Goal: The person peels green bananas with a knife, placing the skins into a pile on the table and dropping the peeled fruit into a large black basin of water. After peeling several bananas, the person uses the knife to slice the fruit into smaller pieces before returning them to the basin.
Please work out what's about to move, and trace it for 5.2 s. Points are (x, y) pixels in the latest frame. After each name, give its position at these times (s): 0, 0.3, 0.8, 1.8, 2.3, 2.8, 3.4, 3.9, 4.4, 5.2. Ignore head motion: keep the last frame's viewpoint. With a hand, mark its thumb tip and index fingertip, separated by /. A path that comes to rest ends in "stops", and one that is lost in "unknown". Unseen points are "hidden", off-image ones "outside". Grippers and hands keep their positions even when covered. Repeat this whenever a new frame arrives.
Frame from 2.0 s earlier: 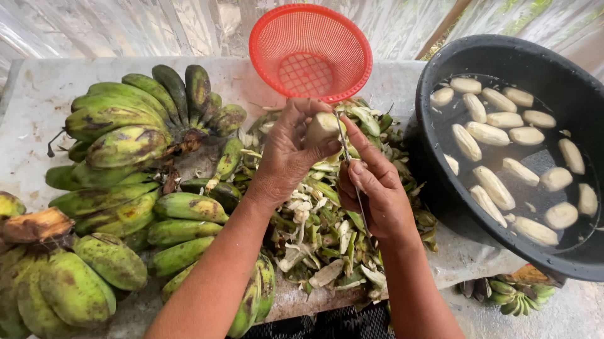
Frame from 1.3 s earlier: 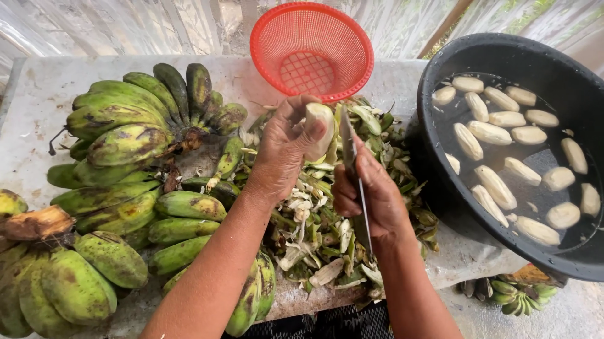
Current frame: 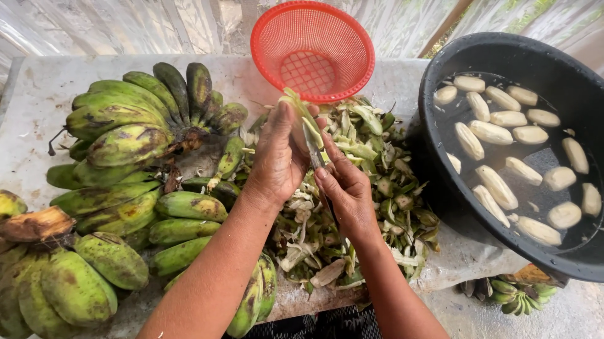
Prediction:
partly peeled banana: (297, 121) (298, 124) (300, 127) (319, 130) (300, 127) (305, 126) (306, 127) (307, 123) stops
kitchen knife: (319, 169) (315, 164) (326, 168) (338, 180) (374, 183) (323, 168) (332, 178) (328, 174) (338, 173) (336, 169)
left hand: (279, 106)/(302, 101) (277, 107)/(302, 101) (272, 111)/(305, 105) (313, 113)/(326, 106) (274, 104)/(298, 101) (284, 109)/(306, 101) (286, 110)/(305, 99) (295, 113)/(306, 96) (293, 112)/(304, 91) (294, 110)/(312, 89)
right hand: (318, 172)/(324, 137) (311, 174)/(321, 131) (335, 157)/(321, 141) (340, 178)/(344, 126) (373, 151)/(391, 117) (319, 184)/(326, 140) (337, 175)/(325, 147) (325, 169)/(327, 134) (350, 162)/(331, 142) (333, 168)/(331, 133)

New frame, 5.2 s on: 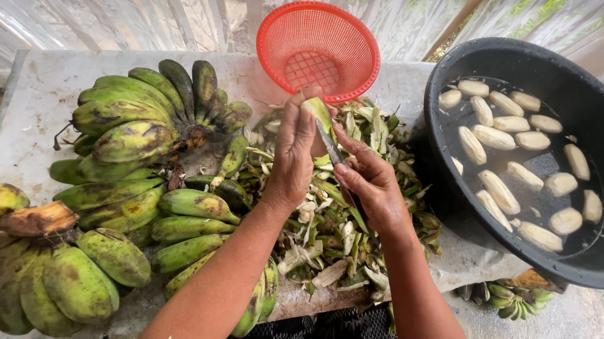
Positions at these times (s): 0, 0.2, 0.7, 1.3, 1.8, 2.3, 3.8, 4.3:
partly peeled banana: (317, 121) (319, 119) (331, 121) (332, 118) (327, 127) (302, 122) (321, 123) (327, 133)
kitchen knife: (341, 169) (337, 173) (354, 171) (344, 171) (364, 168) (372, 167) (334, 166) (349, 163)
left hand: (302, 110)/(320, 89) (309, 114)/(326, 94) (325, 121)/(336, 90) (336, 129)/(334, 92) (317, 111)/(336, 95) (281, 105)/(301, 96) (304, 112)/(319, 102) (313, 119)/(329, 116)
right hand: (338, 169)/(337, 134) (340, 169)/(335, 132) (352, 166)/(345, 123) (351, 159)/(339, 130) (377, 144)/(359, 156) (370, 162)/(379, 133) (330, 181)/(344, 128) (347, 175)/(350, 141)

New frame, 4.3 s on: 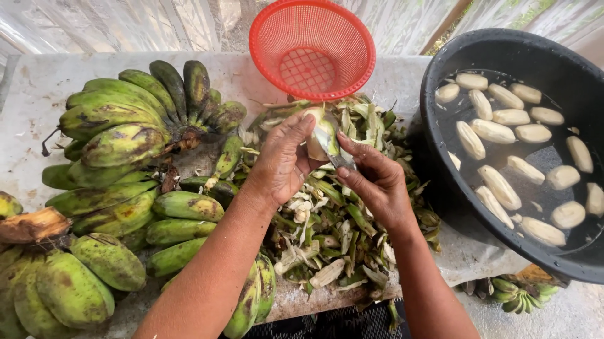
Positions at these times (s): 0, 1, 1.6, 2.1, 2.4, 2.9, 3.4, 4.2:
partly peeled banana: (320, 132) (330, 147) (331, 151) (331, 151) (342, 151) (341, 142) (318, 132) (326, 128)
kitchen knife: (343, 162) (364, 177) (396, 165) (348, 159) (389, 164) (381, 183) (329, 175) (351, 179)
left hand: (305, 117)/(322, 114) (321, 126)/(339, 117) (329, 136)/(347, 116) (329, 131)/(345, 130) (348, 146)/(358, 129) (350, 153)/(356, 129) (301, 115)/(323, 109) (311, 119)/(320, 100)
right hand: (341, 174)/(344, 139) (373, 172)/(356, 140) (400, 135)/(385, 131) (348, 176)/(358, 136) (399, 147)/(376, 122) (376, 154)/(367, 128) (323, 193)/(339, 136) (369, 167)/(344, 156)

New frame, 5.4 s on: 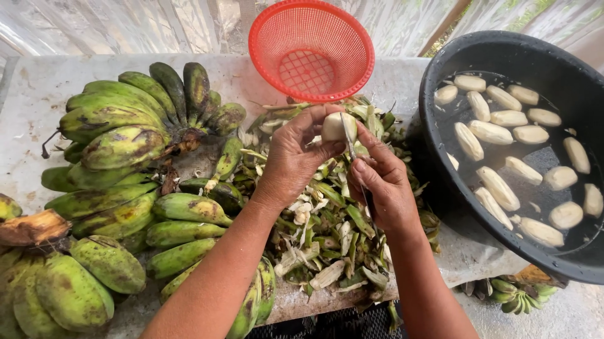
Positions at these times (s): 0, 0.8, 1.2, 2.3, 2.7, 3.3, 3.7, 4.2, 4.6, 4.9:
partly peeled banana: (338, 129) (329, 124) (321, 114) (314, 132) (309, 132) (306, 137) (308, 138) (306, 134) (303, 141) (305, 133)
kitchen knife: (358, 167) (357, 166) (365, 177) (380, 160) (358, 145) (324, 148) (338, 132) (321, 155) (314, 170) (337, 148)
left hand: (346, 143)/(346, 111) (334, 134)/(328, 105) (310, 116)/(312, 80) (298, 106)/(327, 107) (293, 104)/(320, 104) (296, 109)/(316, 111) (300, 111)/(318, 112) (292, 110)/(316, 109) (292, 115)/(313, 114) (287, 106)/(317, 111)
right hand: (356, 163)/(355, 124) (360, 161)/(351, 123) (368, 153)/(357, 130) (377, 149)/(360, 124) (360, 147)/(344, 156) (330, 159)/(334, 170) (344, 144)/(342, 155) (327, 169)/(342, 173) (320, 183)/(333, 180) (349, 163)/(349, 177)

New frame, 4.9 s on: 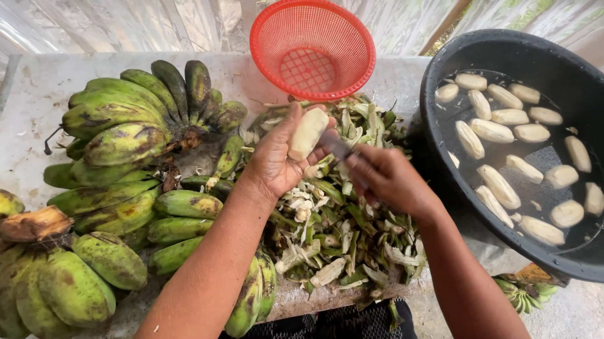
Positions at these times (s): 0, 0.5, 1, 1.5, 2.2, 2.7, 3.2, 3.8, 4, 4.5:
partly peeled banana: (308, 133) (314, 134) (323, 140) (325, 138) (318, 136) (318, 137) (318, 133) (315, 136) stops
kitchen knife: (340, 148) (350, 137) (359, 134) (359, 137) (352, 135) (359, 140) (342, 152) (352, 135) (350, 138) (356, 135)
left hand: (291, 105)/(320, 111) (307, 112)/(323, 109) (315, 114)/(334, 112) (321, 117)/(334, 117) (314, 117)/(327, 109) (309, 118)/(327, 106) (314, 117)/(323, 104) (305, 110)/(323, 104) (312, 117)/(328, 110) (309, 117)/(329, 113)
right hand: (351, 163)/(352, 176) (348, 136)/(345, 158) (359, 138)/(356, 155) (359, 138)/(355, 154) (354, 143)/(353, 160) (360, 143)/(354, 157) (353, 166)/(345, 176) (355, 147)/(346, 153) (352, 142)/(343, 156) (359, 138)/(356, 156)

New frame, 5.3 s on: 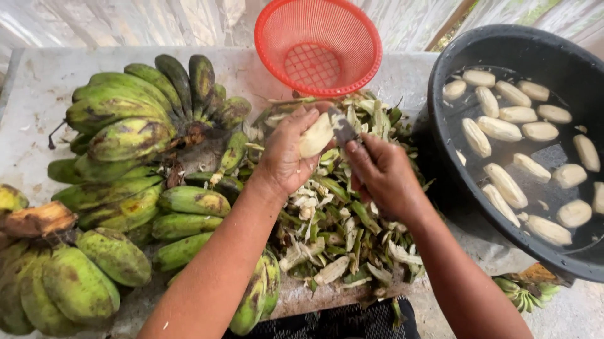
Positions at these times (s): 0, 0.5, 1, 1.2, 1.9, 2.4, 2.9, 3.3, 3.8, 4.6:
kitchen knife: (345, 135) (331, 152) (350, 139) (321, 166) (345, 140) (331, 166) (330, 176) (358, 134) (346, 156) (350, 137)
left hand: (312, 108)/(327, 106) (306, 106)/(319, 102) (318, 109)/(327, 106) (305, 99)/(323, 97) (302, 97)/(291, 62) (269, 92)/(276, 55) (269, 84)/(287, 66) (311, 98)/(331, 111) (311, 95)/(330, 116) (311, 109)/(324, 115)
right hand: (351, 146)/(346, 163) (334, 160)/(336, 175) (352, 141)/(348, 160) (327, 177)/(332, 189) (355, 152)/(351, 171) (344, 172)/(347, 189) (340, 181)/(346, 198) (361, 138)/(358, 156) (354, 160)/(348, 173) (353, 147)/(348, 157)

